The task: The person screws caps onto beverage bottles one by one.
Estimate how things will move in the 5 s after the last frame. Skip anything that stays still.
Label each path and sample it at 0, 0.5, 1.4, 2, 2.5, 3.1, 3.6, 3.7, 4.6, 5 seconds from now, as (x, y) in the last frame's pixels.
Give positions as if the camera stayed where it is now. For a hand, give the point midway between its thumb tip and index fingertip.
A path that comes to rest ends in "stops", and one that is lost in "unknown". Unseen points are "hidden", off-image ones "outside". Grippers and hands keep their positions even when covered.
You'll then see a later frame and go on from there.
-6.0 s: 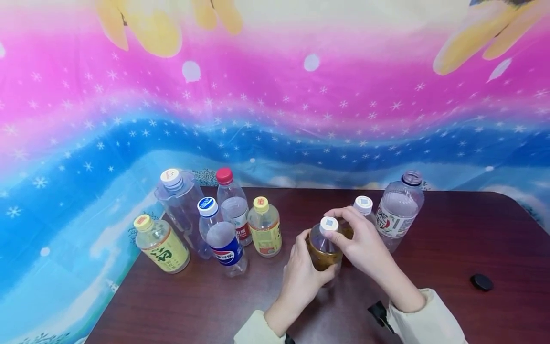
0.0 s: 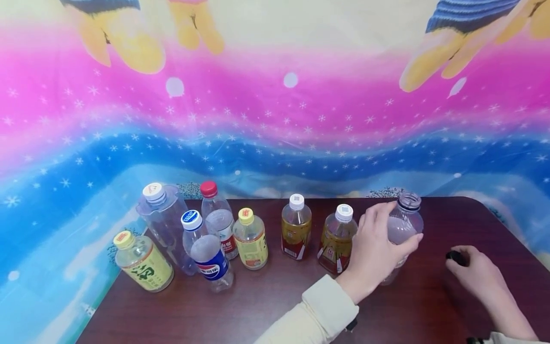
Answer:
clear bottle with white label: (400, 239) (355, 268) (318, 269) stops
black bottle cap: hidden (427, 238) (326, 222) (320, 232) stops
left hand: (411, 219) (364, 247) (326, 254) stops

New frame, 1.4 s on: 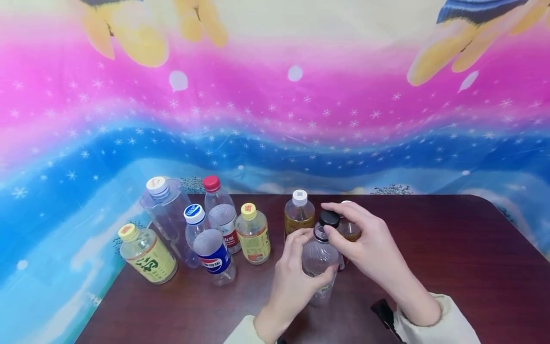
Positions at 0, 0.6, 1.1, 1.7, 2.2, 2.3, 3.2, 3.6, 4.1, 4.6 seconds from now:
black bottle cap: (329, 219) (323, 228) stops
right hand: (327, 218) (320, 229) stops

